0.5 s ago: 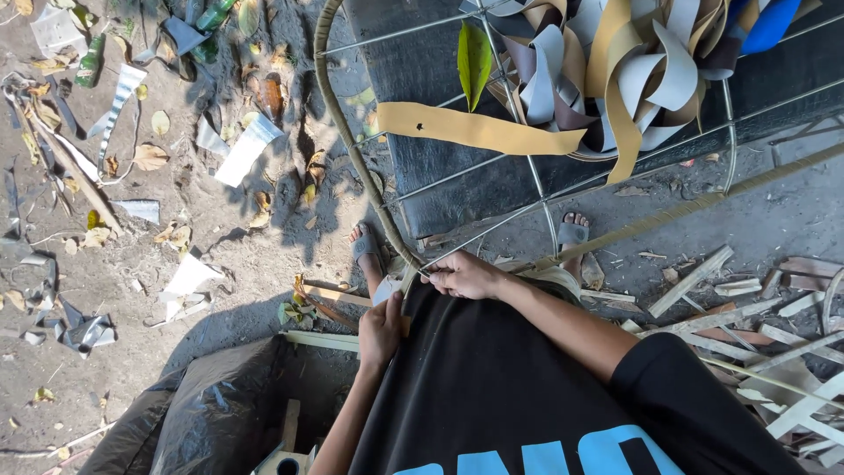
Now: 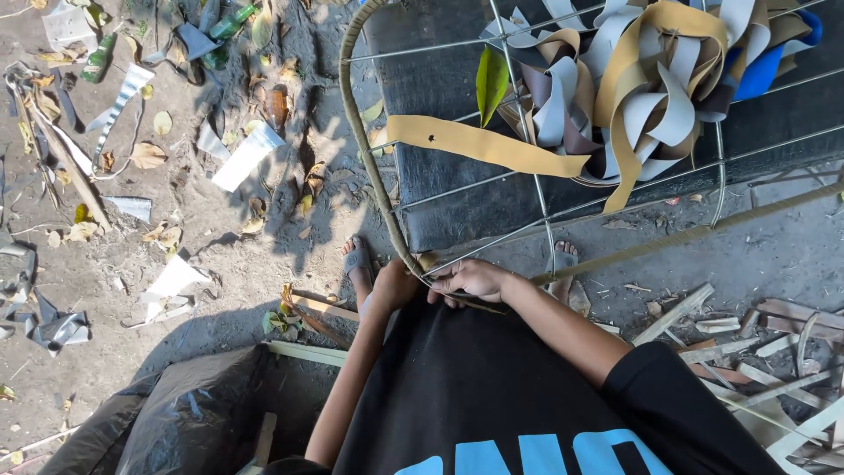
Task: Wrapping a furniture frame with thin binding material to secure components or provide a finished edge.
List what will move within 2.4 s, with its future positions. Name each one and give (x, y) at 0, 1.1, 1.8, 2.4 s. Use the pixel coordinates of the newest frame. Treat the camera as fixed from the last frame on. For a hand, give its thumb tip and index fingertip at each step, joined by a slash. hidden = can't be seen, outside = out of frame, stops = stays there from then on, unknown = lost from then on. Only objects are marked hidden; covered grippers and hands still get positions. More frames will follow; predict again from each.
tan binding strip: (422, 268) (415, 282) (427, 280) (441, 288)
left hand: (423, 264)/(419, 271) (410, 283)/(407, 324) (428, 283)/(425, 288) (413, 279)/(412, 308)
right hand: (431, 288)/(420, 282) (433, 286)/(428, 296) (440, 278)/(423, 272) (451, 288)/(456, 285)

